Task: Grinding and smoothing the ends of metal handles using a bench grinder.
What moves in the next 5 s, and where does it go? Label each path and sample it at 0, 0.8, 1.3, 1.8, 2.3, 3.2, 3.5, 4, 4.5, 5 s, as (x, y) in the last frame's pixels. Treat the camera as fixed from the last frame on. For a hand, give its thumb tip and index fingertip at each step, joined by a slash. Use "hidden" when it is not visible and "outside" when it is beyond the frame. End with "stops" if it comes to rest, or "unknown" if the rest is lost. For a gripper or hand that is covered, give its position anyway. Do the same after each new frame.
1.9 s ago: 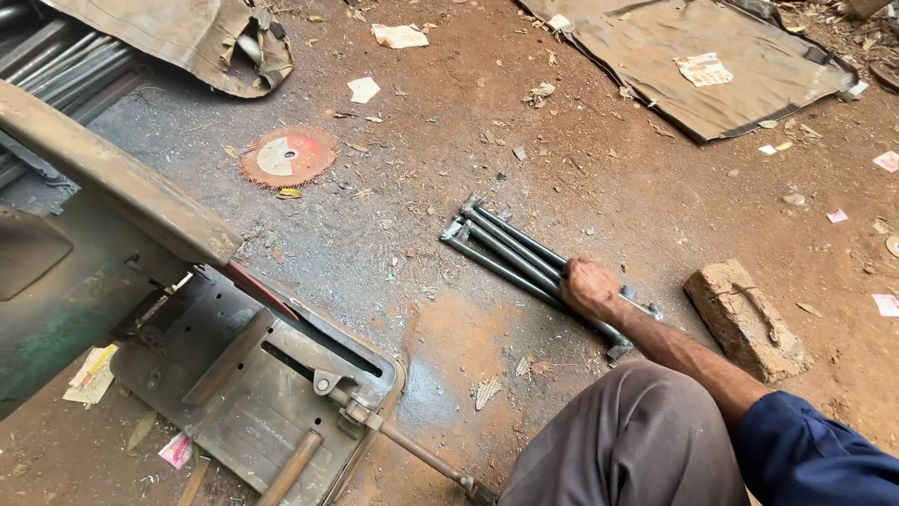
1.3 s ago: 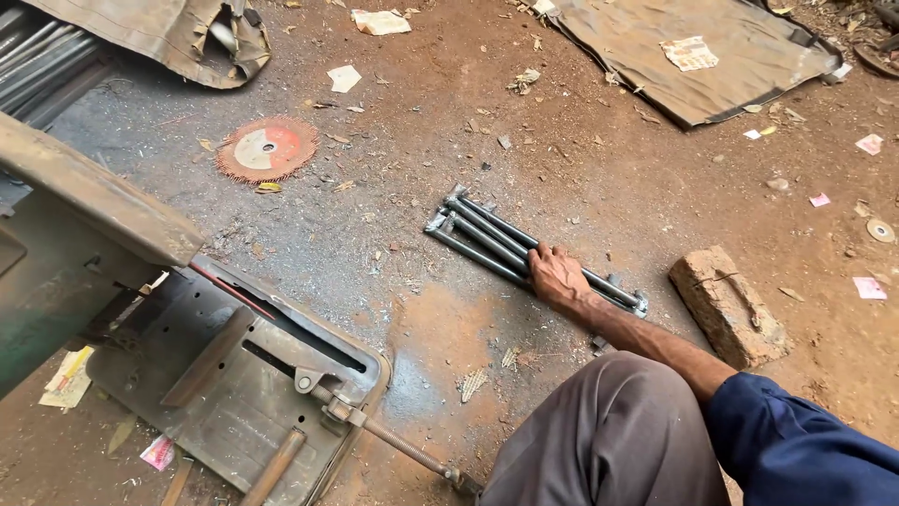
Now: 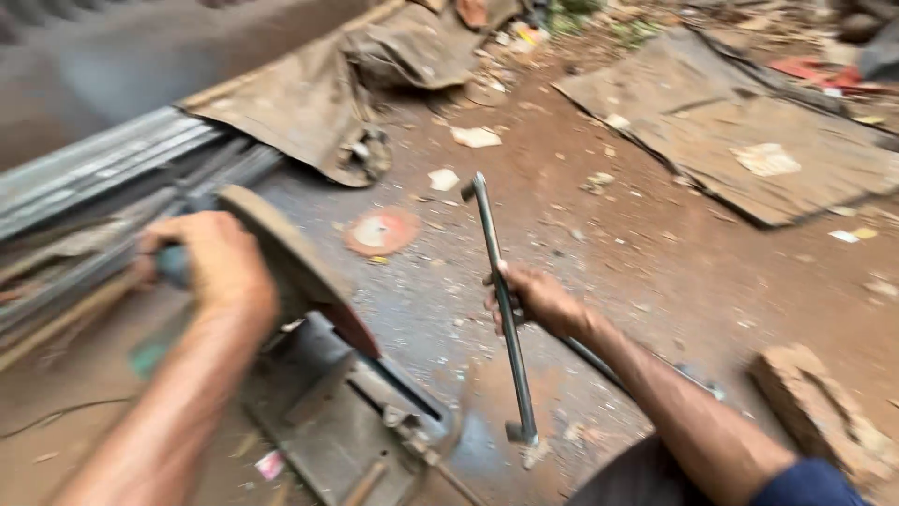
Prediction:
metal rod handle with welded ends: (504, 306) (478, 368) (480, 350) (527, 338) (519, 343) (491, 385) (490, 388) (486, 383) (500, 374) (518, 360)
green chop saw with abrasive wheel: (260, 281) (249, 255) (251, 252) (249, 262) (247, 262) (251, 263) stops
left hand: (203, 262)/(177, 255) (208, 233)/(152, 211) (193, 228)/(149, 212) (186, 238)/(138, 219) (196, 242)/(144, 229) (193, 229)/(150, 220) (196, 244)/(143, 228) (195, 244)/(148, 228) (188, 241)/(144, 227) (202, 248)/(150, 232)
right hand: (503, 270)/(488, 285) (439, 342)/(428, 338) (445, 334)/(435, 321) (470, 330)/(446, 306) (474, 338)/(439, 304) (442, 357)/(429, 340) (443, 361)/(434, 343) (454, 373)/(438, 333) (468, 367)/(436, 325) (480, 359)/(439, 322)

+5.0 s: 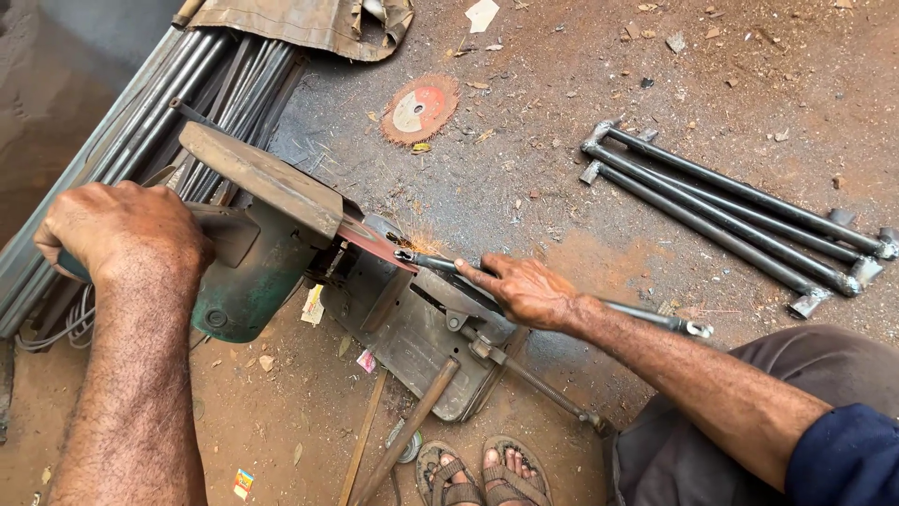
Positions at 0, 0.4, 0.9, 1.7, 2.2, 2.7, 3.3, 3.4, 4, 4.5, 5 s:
metal rod handle with welded ends: (548, 292) (517, 320) (511, 328) (524, 336) (516, 326) (504, 327) (508, 304) (500, 312) (508, 333) (509, 335) (499, 328)
green chop saw with abrasive wheel: (257, 235) (254, 233) (251, 232) (255, 232) (250, 232) (251, 234) (243, 247) (243, 246) (249, 229) stops
left hand: (180, 249)/(121, 251) (175, 245)/(121, 243) (168, 251)/(111, 243) (176, 249)/(113, 244) (164, 246)/(107, 243) (183, 231)/(98, 233) (176, 250)/(114, 241) (181, 262)/(112, 248) (174, 237)/(95, 221) (160, 240)/(81, 234) (167, 243)/(78, 232)
right hand: (507, 293)/(454, 262) (490, 314)/(455, 277) (492, 327)/(459, 280) (463, 310)/(454, 278) (477, 318)/(458, 274) (477, 322)/(453, 281) (464, 265)/(465, 279) (463, 264)/(464, 280) (453, 296)/(447, 280) (459, 304)/(454, 287) (453, 307)/(448, 280)

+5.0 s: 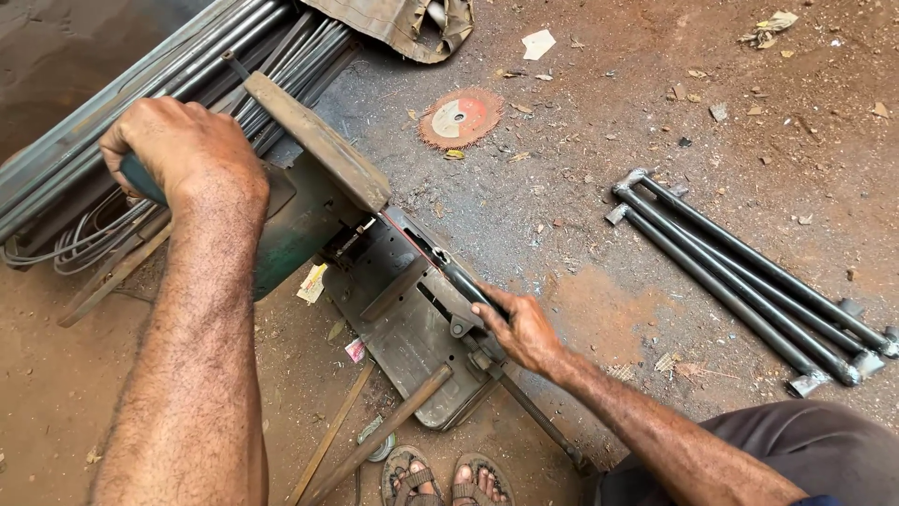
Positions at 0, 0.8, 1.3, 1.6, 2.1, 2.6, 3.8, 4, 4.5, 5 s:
metal rod handle with welded ends: (520, 342) (535, 319) (531, 333) (533, 330) (535, 341) (535, 344) (540, 345) (558, 323) (599, 235) (579, 290)
left hand: (224, 190)/(146, 161) (219, 184)/(166, 170) (229, 189)/(175, 173) (230, 184)/(177, 173) (227, 182)/(173, 174) (229, 187)/(173, 180) (218, 190)/(174, 185) (223, 193)/(176, 189) (244, 200)/(190, 195) (238, 201)/(191, 198)
right hand: (479, 311)/(476, 285) (480, 292)/(474, 269) (482, 308)/(478, 279) (482, 301)/(477, 279) (487, 288)/(473, 302) (491, 279)/(465, 309) (485, 308)/(479, 308) (489, 295)/(484, 285) (497, 262)/(494, 250) (495, 275)/(494, 280)

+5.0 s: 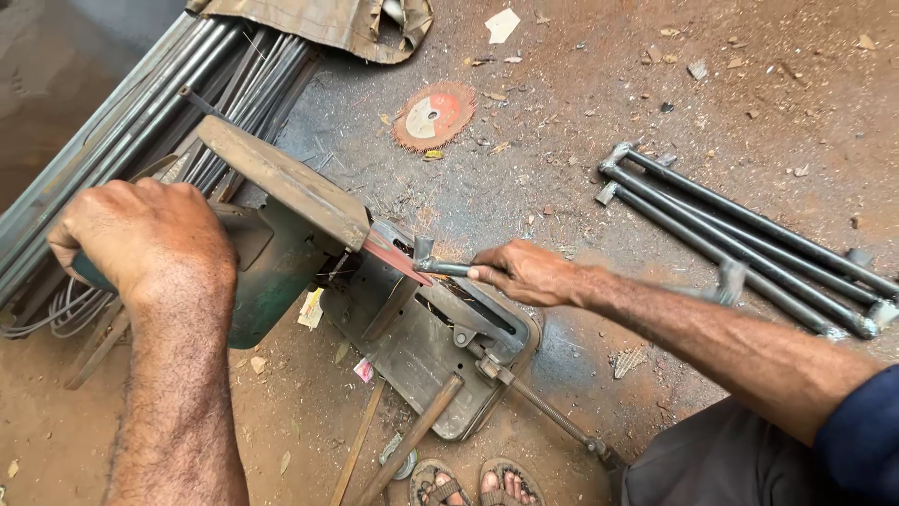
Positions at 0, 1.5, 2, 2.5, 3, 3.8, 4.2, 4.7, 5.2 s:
metal rod handle with welded ends: (562, 282) (579, 204) (539, 252) (549, 180) (521, 148) (547, 162) (551, 188) (546, 161) (517, 181)
left hand: (187, 246)/(134, 252) (188, 243)/(155, 257) (190, 239)/(140, 247) (195, 261)/(130, 247) (187, 253)/(153, 257) (181, 261)/(160, 267) (185, 268)/(151, 268) (190, 263)/(156, 271) (180, 265)/(155, 262)
right hand: (473, 279)/(475, 283) (470, 252)/(494, 245) (476, 261)/(458, 239) (487, 232)/(457, 229) (474, 224)/(447, 228) (463, 252)/(451, 231) (458, 260)/(454, 239) (470, 241)/(456, 229) (471, 246)/(451, 233)

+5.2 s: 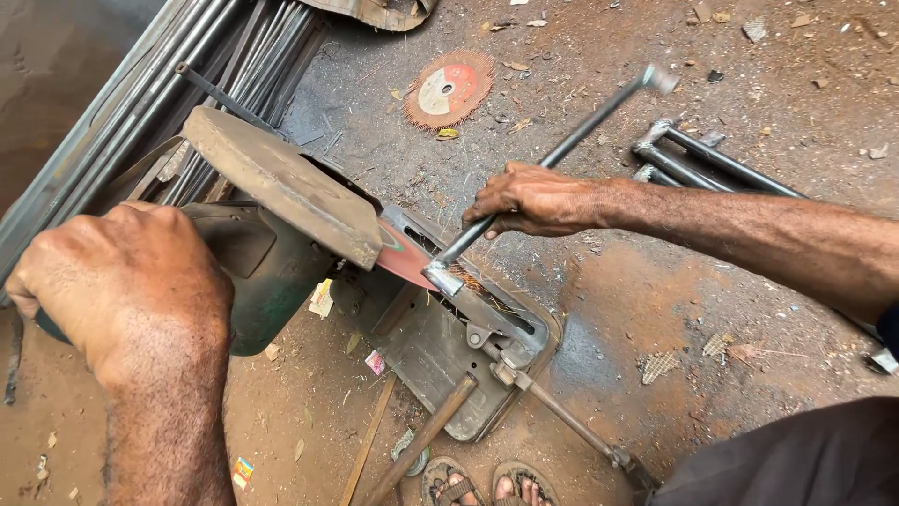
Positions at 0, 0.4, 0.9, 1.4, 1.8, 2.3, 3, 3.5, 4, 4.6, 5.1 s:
metal rod handle with welded ends: (541, 167) (523, 224) (537, 144) (561, 123) (606, 232) (588, 265) (598, 281) (557, 333) (604, 275) (557, 283) (552, 344)
green chop saw with abrasive wheel: (274, 245) (272, 248) (278, 246) (275, 249) (257, 269) (268, 260) (275, 254) (271, 256) (273, 251) (262, 268) (260, 263)
left hand: (158, 276)/(129, 274) (150, 286)/(106, 292) (160, 287)/(114, 288) (165, 286)/(115, 287) (176, 284)/(124, 286) (196, 267)/(136, 265) (186, 273)/(141, 284) (186, 282)/(141, 286) (182, 275)/(136, 279) (198, 282)/(134, 280) (182, 276)/(135, 284)
right hand: (488, 243)/(465, 228) (484, 264)/(460, 249) (483, 234)/(460, 225) (480, 244)/(461, 224) (497, 266)/(489, 249) (485, 283)/(467, 259) (504, 285)/(471, 263) (488, 317)/(470, 283) (519, 286)/(474, 266) (494, 282)/(473, 254) (481, 294)/(462, 266)

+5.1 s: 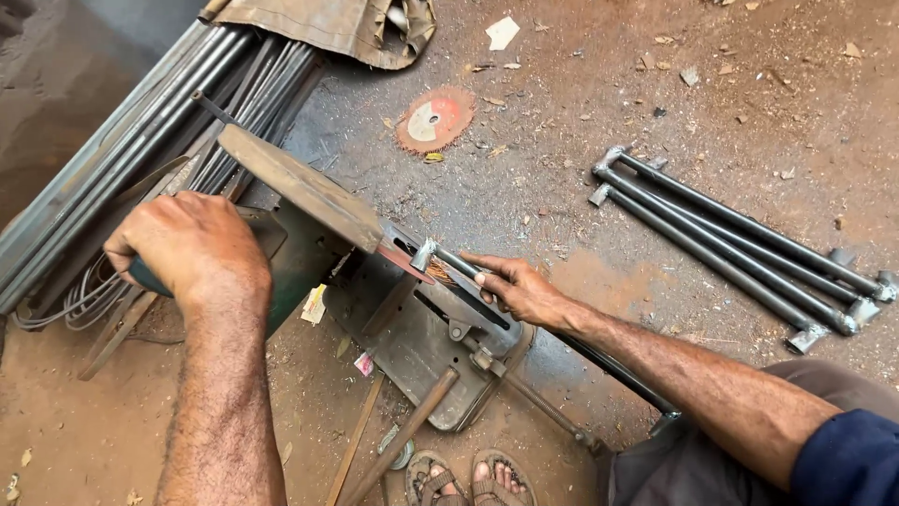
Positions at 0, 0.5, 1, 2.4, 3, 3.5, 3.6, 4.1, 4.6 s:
metal rod handle with welded ends: (541, 326) (535, 337) (534, 344) (536, 355) (538, 358) (531, 360) (532, 361) (542, 357) (549, 340)
left hand: (220, 248)/(181, 251) (221, 255)/(181, 251) (200, 229)/(153, 227) (214, 233)/(174, 235) (214, 238)/(174, 241) (209, 244)/(163, 241) (212, 242)/(170, 239) (203, 247)/(155, 237) (208, 246)/(165, 243)
right hand: (478, 281)/(461, 258) (473, 284)/(462, 256) (474, 289)/(464, 262) (490, 294)/(476, 285) (488, 298)/(476, 289) (482, 300)/(469, 291) (480, 299)/(468, 290) (491, 299)/(471, 300) (486, 289)/(481, 277)

